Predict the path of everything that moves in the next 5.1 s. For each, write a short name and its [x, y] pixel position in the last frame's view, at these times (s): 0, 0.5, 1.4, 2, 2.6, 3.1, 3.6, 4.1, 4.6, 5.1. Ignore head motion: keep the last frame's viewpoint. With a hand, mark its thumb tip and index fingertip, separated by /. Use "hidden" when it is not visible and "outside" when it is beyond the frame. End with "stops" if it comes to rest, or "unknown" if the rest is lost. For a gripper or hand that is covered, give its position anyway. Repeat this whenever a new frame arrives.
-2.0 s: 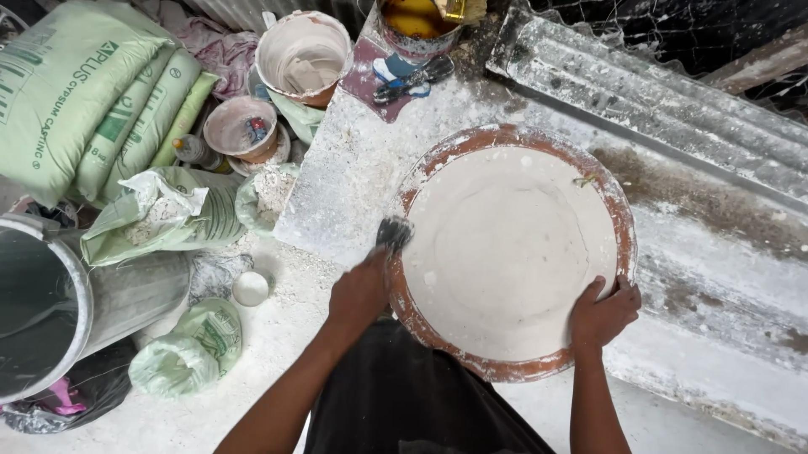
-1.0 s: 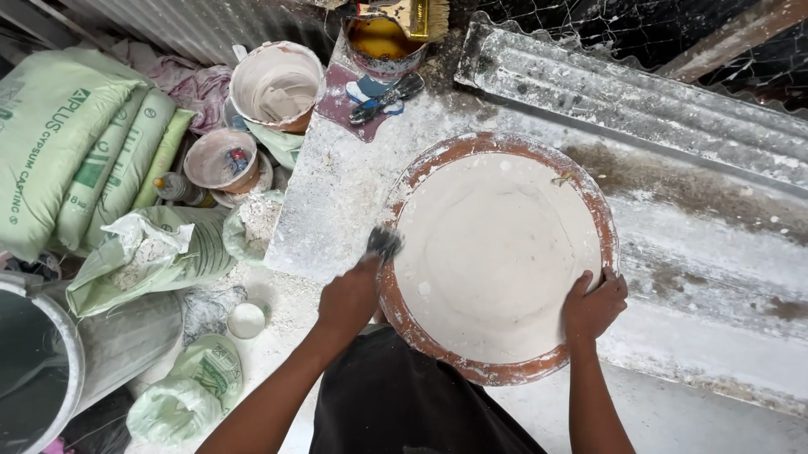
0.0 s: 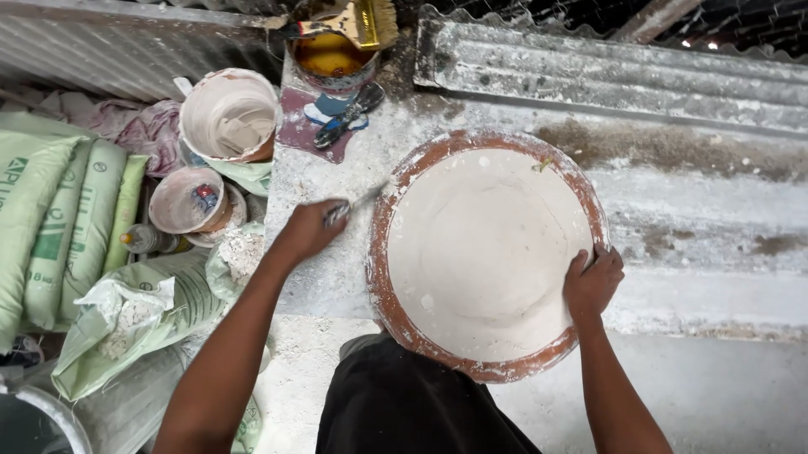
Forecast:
round terracotta-colored mold: [489, 256] [481, 257] [480, 254] [478, 256] [476, 265] [477, 269] [465, 280] [469, 282] [399, 319] [334, 301]
round white plaster medallion: [490, 255] [483, 257] [484, 253] [482, 255] [478, 264] [479, 268] [468, 277] [470, 277] [395, 310] [320, 296]
scraper with dark purple handle: [353, 206] [432, 140] [364, 142] stops
left hand: [347, 220]/[347, 205] [417, 153]/[422, 139] [385, 181]/[383, 175] [397, 167]/[391, 177] [379, 194]/[376, 206] [382, 202]/[371, 184] [353, 337]/[353, 330] [354, 334]/[360, 328] [270, 373]/[291, 367] [242, 365]/[267, 362]
right hand: [583, 254]/[602, 246] [584, 257]/[600, 251] [591, 326]/[592, 327] [581, 320]/[569, 327] [593, 308]/[578, 320] [599, 320]/[581, 325] [600, 262]/[580, 275] [597, 257]/[577, 261] [526, 280]/[518, 264] [401, 254]/[394, 249]

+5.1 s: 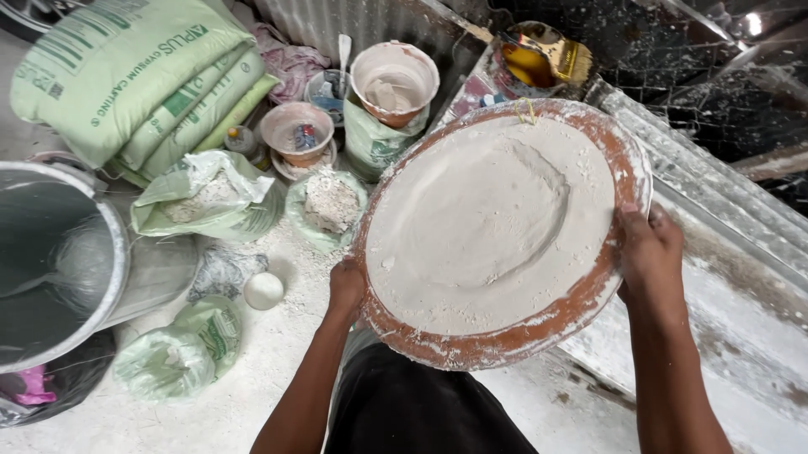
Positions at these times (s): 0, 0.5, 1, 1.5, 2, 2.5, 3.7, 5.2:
round terracotta-colored mold: [500, 235] [472, 184] [460, 178] [496, 249] [579, 312] [583, 307] [587, 308] [603, 303]
round white plaster medallion: [490, 226] [459, 182] [447, 178] [493, 239] [582, 306] [586, 304] [588, 308] [604, 305]
left hand: [351, 261]/[367, 271] [338, 251]/[365, 254] [340, 246]/[364, 248] [342, 233]/[356, 246] [473, 263]/[466, 270] [496, 290]/[495, 298] [584, 266]/[591, 237] [549, 207]/[532, 220]
right hand: [630, 206]/[616, 204] [566, 132]/[553, 148] [552, 134]/[545, 156] [648, 258]/[630, 254] [701, 367]/[685, 356] [674, 358]/[661, 354] [660, 371]/[680, 366] [698, 327]/[692, 312]

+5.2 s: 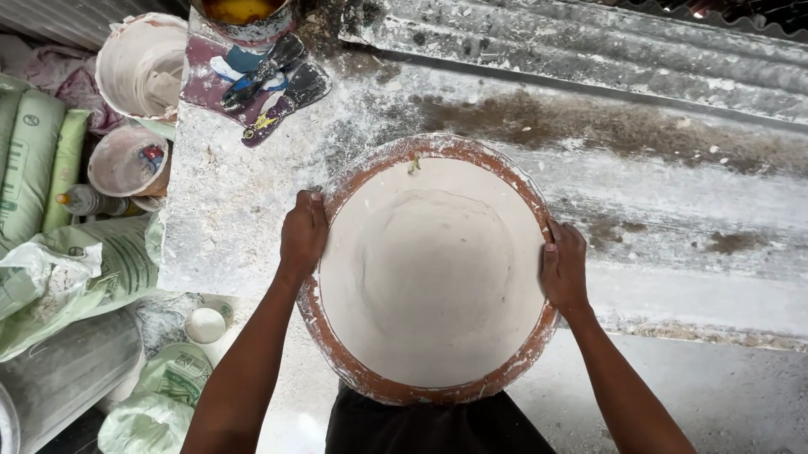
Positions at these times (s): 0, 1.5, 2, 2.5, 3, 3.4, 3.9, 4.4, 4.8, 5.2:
round terracotta-colored mold: [431, 269] [429, 278] [429, 282] [437, 280] [434, 281] [440, 285] [443, 281] [442, 270] stops
left hand: [316, 193]/[319, 209] [302, 208]/[302, 205] [306, 213]/[305, 208] [286, 261]/[288, 260] [314, 214]/[316, 213] [323, 225]/[322, 225] [303, 206]/[310, 216] [333, 202]/[327, 190] [324, 207]/[322, 209] [316, 288]/[318, 290]
right hand: [550, 243]/[550, 220] [557, 261]/[573, 247] [555, 253]/[562, 241] [560, 312]/[573, 291] [557, 284]/[571, 267] [566, 285]/[577, 267] [569, 307]/[574, 296] [567, 285]/[581, 269] [574, 286]/[585, 267] [571, 285]/[568, 290]

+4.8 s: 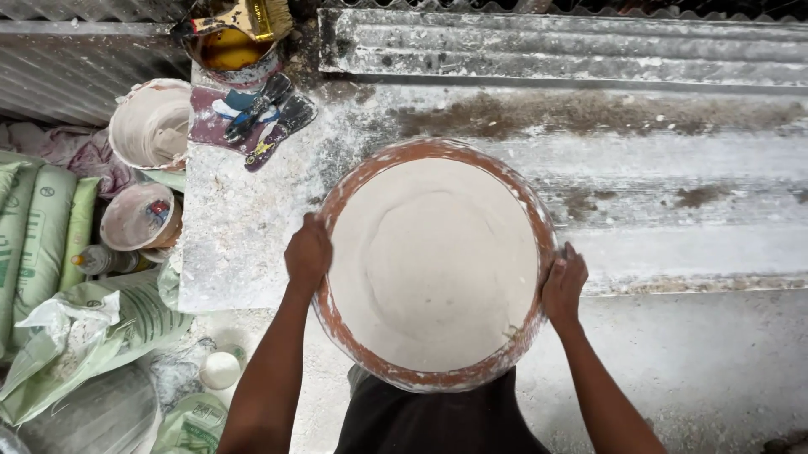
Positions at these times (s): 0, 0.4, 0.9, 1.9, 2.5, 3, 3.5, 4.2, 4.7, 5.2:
round terracotta-colored mold: [434, 265] [434, 266] [431, 231] [435, 240] [431, 227] [432, 223] [441, 203] [481, 64] [495, 174] [470, 302]
round white plaster medallion: [434, 264] [434, 264] [431, 233] [434, 239] [432, 231] [432, 221] [442, 204] [471, 77] hidden hidden
left hand: [319, 219]/[318, 223] [319, 297]/[321, 300] [305, 196]/[306, 206] [329, 299]/[320, 301] [309, 192]/[310, 198] [319, 191]/[313, 191] [319, 191]/[306, 202] [321, 96]/[295, 94] [339, 195]/[324, 198] [323, 340]/[337, 311]
right hand: [558, 265]/[566, 249] [557, 266]/[556, 273] [552, 214]/[550, 221] [554, 265]/[562, 248] [542, 209]/[547, 192] [541, 190]/[550, 175] [566, 180]/[580, 194] [605, 98]/[612, 94] [718, 169]/[633, 163] [600, 317]/[582, 299]

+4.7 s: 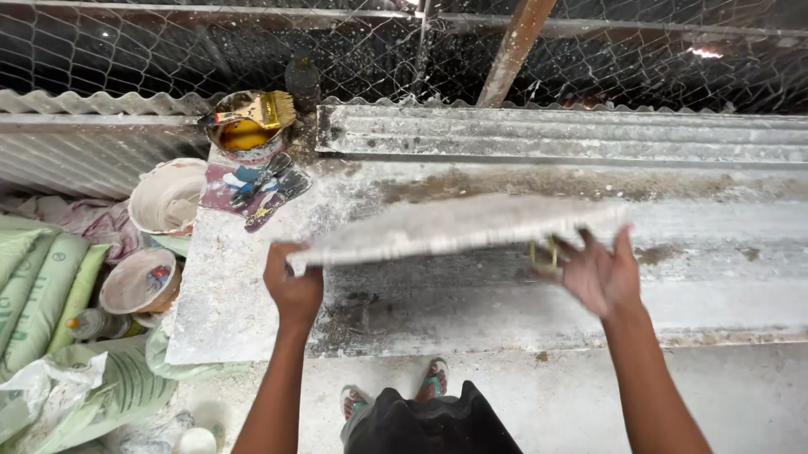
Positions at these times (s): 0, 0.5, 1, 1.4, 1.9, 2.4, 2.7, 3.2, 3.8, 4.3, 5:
round terracotta-colored mold: [454, 231] [446, 350] [440, 297] [432, 288] [436, 294] [459, 294] [463, 258] [498, 232] [728, 225] [622, 279] [620, 266]
left hand: [322, 250]/[310, 252] [307, 394]/[321, 362] [355, 393]/[376, 382] [384, 379]/[396, 373] [392, 391]/[405, 394] [382, 359]/[398, 368] [383, 293]/[416, 295] [533, 268]/[510, 260] outside [729, 385]/[714, 359] [563, 331]/[550, 305]
right hand: [633, 222]/[576, 221] [567, 363]/[551, 346] [544, 309]/[529, 298] [538, 330]/[517, 327] [524, 351]/[522, 358] [587, 313]/[552, 313] [612, 273]/[584, 274] [632, 310]/[583, 305] outside [721, 332]/[706, 311] [706, 302]/[738, 302]

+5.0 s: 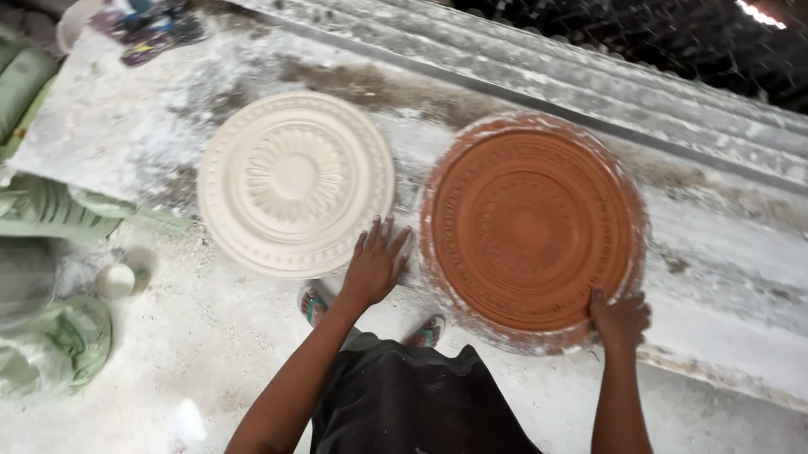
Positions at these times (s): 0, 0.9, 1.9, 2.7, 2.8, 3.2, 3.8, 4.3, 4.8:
round white plaster medallion: [295, 182] [303, 193] [324, 161] [410, 397] [440, 416] outside outside outside outside
left hand: [399, 256]/[400, 229] [224, 215]/[228, 230] [283, 241]/[316, 260] [361, 273]/[376, 205] [382, 292]/[401, 223] [520, 344]/[531, 325] [678, 308]/[669, 313] outside outside
right hand: [594, 288]/[629, 299] [348, 274]/[336, 278] [314, 161]/[346, 146] [378, 426]/[400, 352] outside/[445, 392] outside outside outside outside

